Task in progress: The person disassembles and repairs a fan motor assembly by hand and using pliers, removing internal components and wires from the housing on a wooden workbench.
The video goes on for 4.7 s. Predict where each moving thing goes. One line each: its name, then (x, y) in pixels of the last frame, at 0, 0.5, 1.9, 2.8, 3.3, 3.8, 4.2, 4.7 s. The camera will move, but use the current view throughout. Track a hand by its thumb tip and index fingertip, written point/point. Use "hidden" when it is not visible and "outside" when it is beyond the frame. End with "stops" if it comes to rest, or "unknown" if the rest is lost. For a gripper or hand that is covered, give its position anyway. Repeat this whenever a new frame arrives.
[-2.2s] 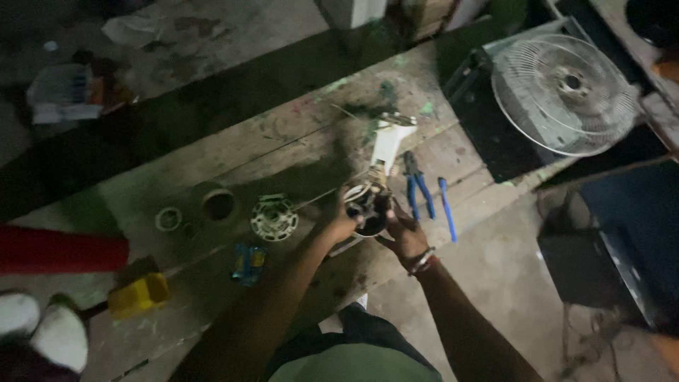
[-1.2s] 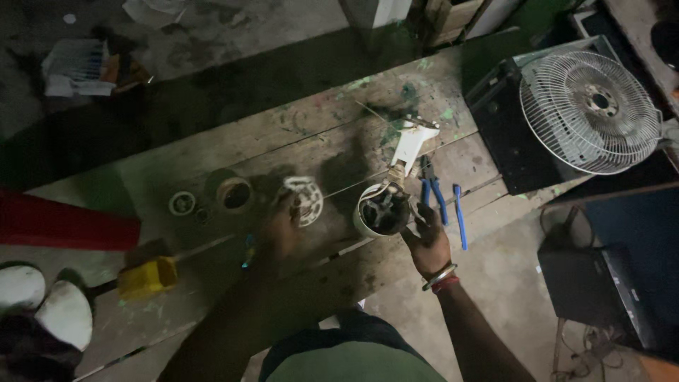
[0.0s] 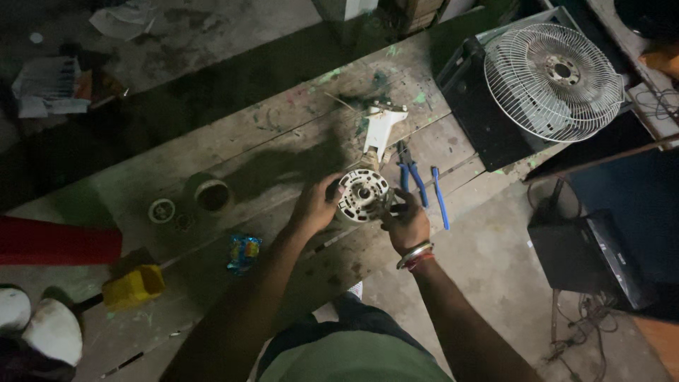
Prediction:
round white slotted motor cover: (363, 195) (364, 196) (359, 200) (379, 180) (361, 191) (383, 221) (378, 195) (363, 201)
fan motor housing with white mounting arm: (371, 159) (372, 159) (361, 161) (370, 145) (368, 154) (376, 163) (393, 165) (389, 172)
left hand: (344, 188)/(341, 175) (343, 193)/(339, 183) (335, 200)/(332, 188) (359, 199)/(350, 185) (335, 185)/(346, 189) (347, 208)/(342, 189) (340, 198)/(339, 178) (347, 190)/(349, 178)
right hand: (381, 211)/(396, 192) (384, 208)/(394, 188) (381, 210)/(388, 190) (402, 168)/(400, 159) (383, 191)/(381, 181) (411, 212)/(405, 201) (407, 195)/(401, 188) (391, 192)/(393, 187)

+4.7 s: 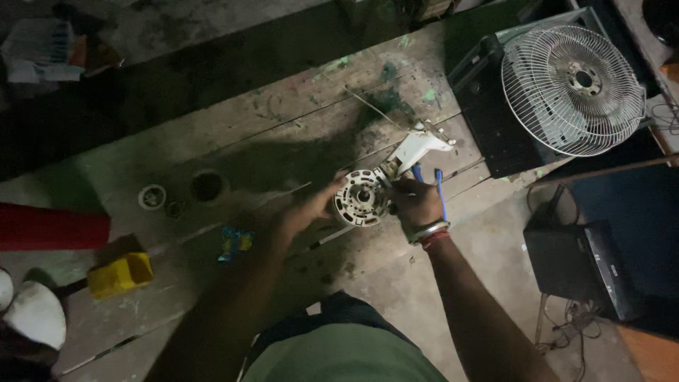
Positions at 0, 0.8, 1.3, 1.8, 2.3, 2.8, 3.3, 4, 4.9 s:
round white slotted motor cover: (362, 197) (363, 197) (365, 194) (365, 193) (390, 176) (449, 186) (432, 190) (360, 193) (356, 195)
fan motor housing with white mounting arm: (390, 170) (392, 170) (393, 169) (392, 167) (367, 200) (388, 169) (390, 177) (398, 178) (396, 178)
left hand: (346, 186)/(348, 173) (347, 194)/(344, 178) (355, 175)/(345, 173) (358, 177)/(350, 171) (333, 164)/(332, 164) (347, 183)/(346, 174) (345, 173)/(350, 168) (330, 173)/(338, 170) (331, 194)/(328, 187)
right hand: (391, 191)/(393, 186) (391, 192)/(391, 192) (396, 190)/(392, 190) (395, 187)/(392, 185) (429, 174)/(421, 174) (465, 199)/(459, 188) (453, 201)/(441, 194) (389, 191)/(390, 191) (387, 193)/(390, 195)

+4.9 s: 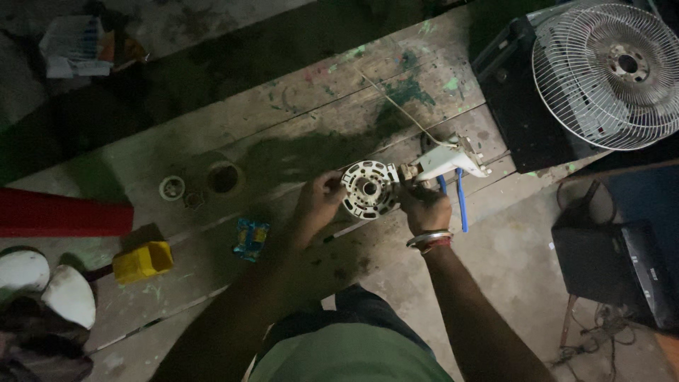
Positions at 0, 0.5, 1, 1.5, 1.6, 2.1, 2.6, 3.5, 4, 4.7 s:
fan motor housing with white mounting arm: (410, 172) (410, 171) (409, 170) (407, 170) (408, 171) (403, 166) (402, 165) (399, 165) stops
left hand: (343, 187)/(340, 180) (350, 179)/(343, 173) (353, 185)/(342, 176) (348, 187)/(337, 178) (348, 191)/(341, 180) (366, 208)/(357, 163) (391, 218)/(366, 156) (391, 212)/(376, 159) (393, 209)/(372, 164) (394, 204)/(378, 158)
right hand: (400, 187)/(403, 189) (400, 187)/(405, 186) (400, 187)/(404, 188) (397, 192)/(401, 192) (396, 194)/(400, 192) (397, 195)/(399, 190) (380, 220)/(395, 189) (392, 202)/(389, 194) (394, 196)/(388, 203) (395, 187)/(392, 184)

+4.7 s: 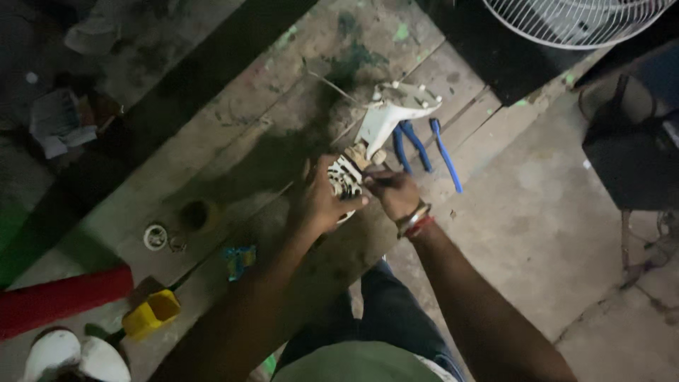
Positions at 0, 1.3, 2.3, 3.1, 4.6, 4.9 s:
round white slotted motor cover: (345, 179) (341, 196) (342, 195) (336, 202) (337, 192) (341, 182)
fan motor housing with white mounting arm: (361, 153) (366, 147) (363, 144) (355, 150) (358, 146) (362, 139)
left hand: (365, 201)/(336, 156) (339, 162)/(326, 156) (352, 163)/(339, 149) (360, 179)/(343, 149) (351, 170)/(330, 153) (330, 200)/(329, 200)
right hand: (368, 179)/(365, 175) (355, 155)/(360, 167) (375, 183)/(372, 177) (372, 185)/(365, 180) (363, 207)/(368, 175) (360, 201)/(367, 165)

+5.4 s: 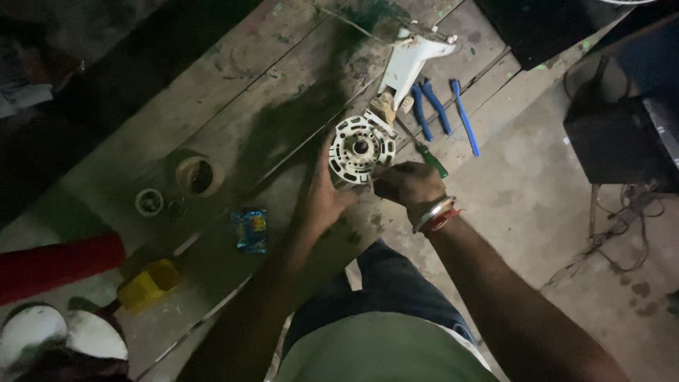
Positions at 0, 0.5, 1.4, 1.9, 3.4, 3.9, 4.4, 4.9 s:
round white slotted motor cover: (361, 149) (359, 146) (365, 149) (381, 147) (385, 140) (387, 148) stops
fan motor housing with white mounting arm: (385, 105) (384, 102) (391, 104) (374, 100) (356, 99) (360, 105) (362, 101) (353, 104)
left hand: (367, 190)/(329, 130) (364, 186)/(327, 123) (359, 175)/(335, 127) (345, 169)/(341, 146) (357, 140)/(357, 144) (355, 125)/(357, 124) (358, 126)/(358, 124) (382, 118)/(387, 128)
right hand: (380, 177)/(381, 169) (376, 169)/(385, 172) (373, 177)/(397, 161) (404, 161)/(408, 145) (390, 169)/(407, 127) (391, 176)/(410, 133) (387, 177)/(404, 131) (385, 178)/(406, 135)

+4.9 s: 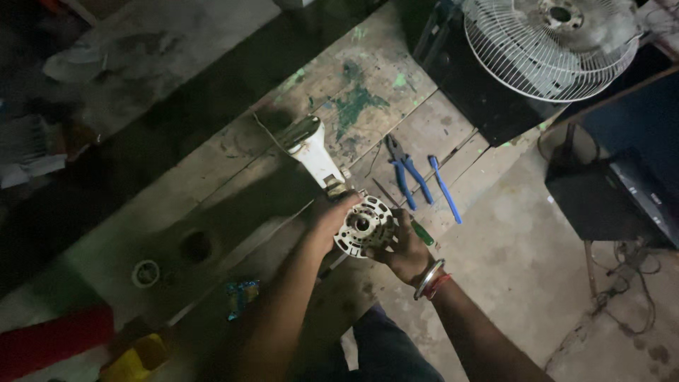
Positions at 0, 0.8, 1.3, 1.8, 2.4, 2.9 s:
left hand: (362, 197)/(367, 204) (348, 198)/(361, 204) (359, 195)/(353, 193) (358, 199)/(353, 201) (330, 211)/(345, 216) (332, 209)/(331, 210)
right hand: (367, 253)/(383, 212) (363, 253)/(381, 211) (378, 231)/(379, 200) (374, 227)/(364, 196) (376, 222)/(370, 192) (369, 224)/(363, 196)

